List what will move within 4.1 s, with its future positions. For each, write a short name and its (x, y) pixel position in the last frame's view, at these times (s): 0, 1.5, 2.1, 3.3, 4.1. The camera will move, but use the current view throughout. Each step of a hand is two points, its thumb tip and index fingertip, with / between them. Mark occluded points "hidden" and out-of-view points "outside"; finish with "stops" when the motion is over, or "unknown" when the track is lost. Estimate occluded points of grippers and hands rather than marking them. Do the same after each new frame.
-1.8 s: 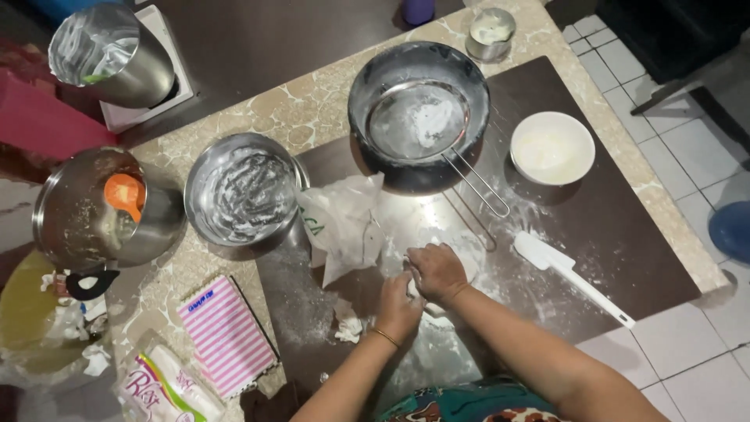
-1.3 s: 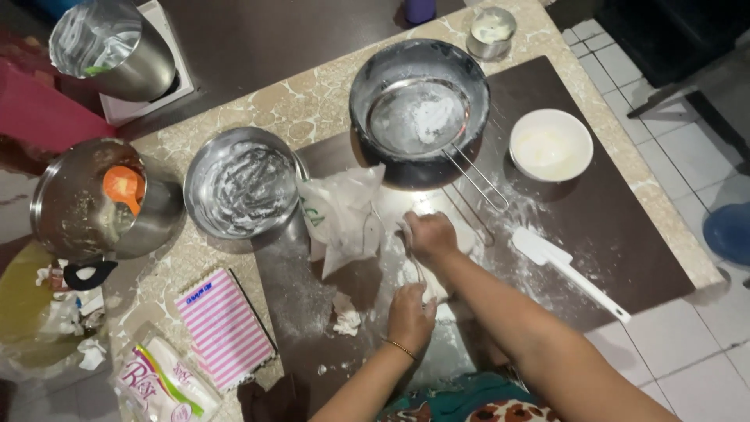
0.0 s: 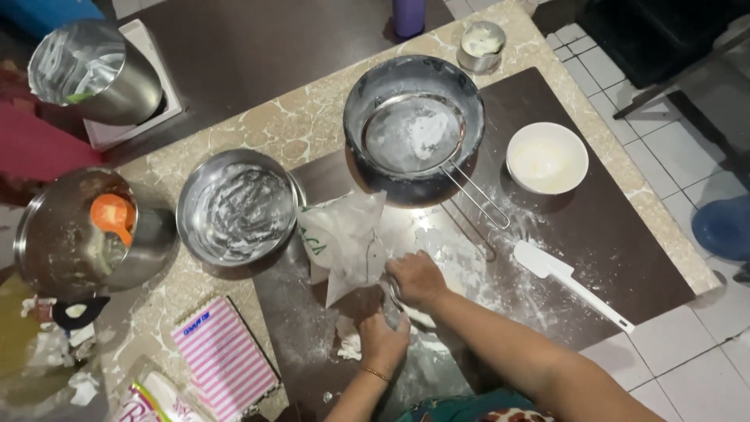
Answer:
white dough: (412, 307) (451, 290) (442, 300) (425, 302) (448, 302)
left hand: (403, 315)/(400, 329) (454, 324)/(443, 311) (441, 322)/(427, 292) (439, 317)/(417, 311) (456, 360)/(396, 313)
right hand: (384, 274)/(393, 275) (427, 253)/(422, 235) (434, 288)/(433, 275) (384, 275)/(399, 278) (412, 326)/(407, 311)

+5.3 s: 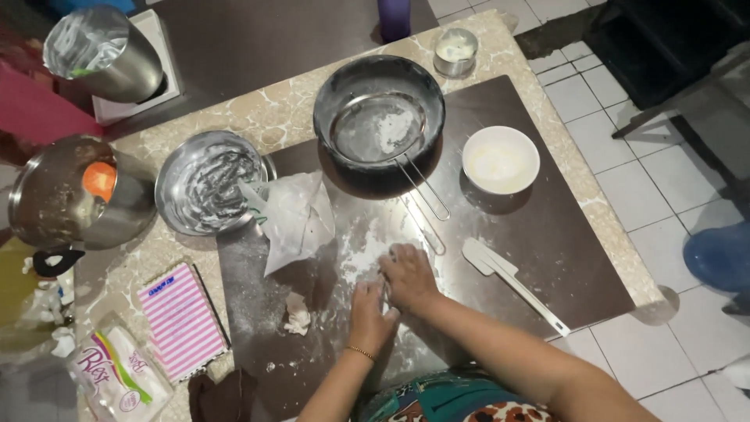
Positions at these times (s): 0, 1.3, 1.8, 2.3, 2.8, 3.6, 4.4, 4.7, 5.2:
white dough: (395, 288) (390, 280) (401, 284) (392, 256) (398, 271) (392, 279) (403, 278) (387, 280) (378, 277)
left hand: (392, 309)/(385, 276) (381, 284)/(374, 277) (409, 290)/(396, 256) (398, 260)/(384, 225) (386, 296)/(386, 282) (402, 306)/(391, 299) (402, 350)/(360, 303) (395, 306)/(363, 267) (379, 296)/(371, 266)
right hand: (382, 277)/(384, 266) (382, 279)/(389, 275) (357, 276)/(360, 263) (359, 258)/(367, 255) (377, 236)/(387, 247) (374, 245)/(378, 239) (416, 272)/(417, 264) (397, 286)/(390, 264) (366, 296)/(367, 267)

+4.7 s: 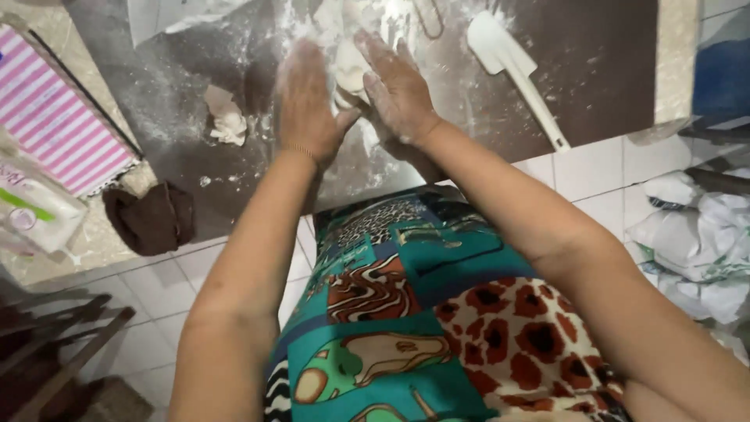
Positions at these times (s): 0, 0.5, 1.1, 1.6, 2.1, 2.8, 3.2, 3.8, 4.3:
white dough: (352, 68) (339, 62) (323, 15) (329, 86) (325, 58) (346, 83) (330, 68) (355, 103) (350, 77)
left hand: (361, 108)/(315, 45) (339, 92)/(327, 42) (342, 33)/(305, 1) (326, 102)/(318, 85) (335, 88)/(317, 77) (329, 126)/(296, 94) (302, 84)/(280, 65) (347, 124)/(348, 104) (354, 102)/(337, 88)
right hand: (365, 76)/(357, 39) (321, 91)/(321, 42) outside/(347, 7) (306, 62)/(312, 56) outside (296, 78)/(293, 72) (258, 32)/(274, 38) (353, 59)/(348, 45) outside

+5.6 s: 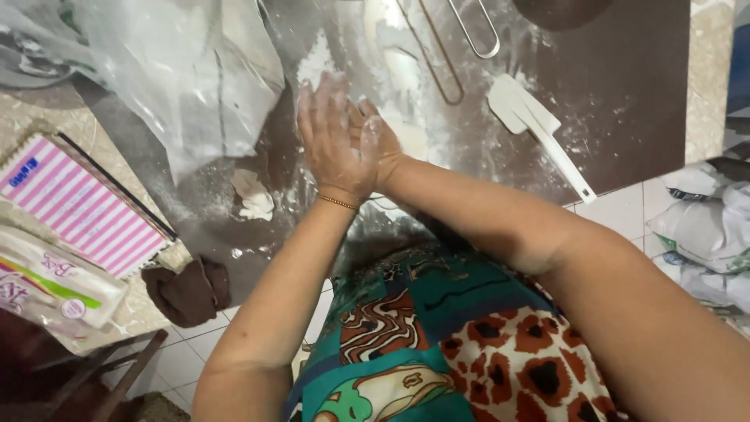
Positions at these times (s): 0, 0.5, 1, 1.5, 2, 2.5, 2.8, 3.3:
white dough: (393, 147) (374, 155) (388, 154) (378, 124) (386, 168) (347, 154) (330, 139) (389, 171)
left hand: (367, 116)/(337, 75) (326, 126)/(298, 94) (386, 177)/(373, 152) (384, 164)/(373, 144) (389, 197)/(359, 145) (323, 173)/(299, 136) (351, 153)/(303, 124) (382, 193)/(381, 180)
right hand: (357, 96)/(340, 91) (321, 104)/(341, 104) (385, 108)/(378, 88) (326, 48)/(345, 46) (371, 154)/(380, 158) (304, 127)/(314, 122) (288, 79)/(307, 102) (393, 155)/(389, 141)

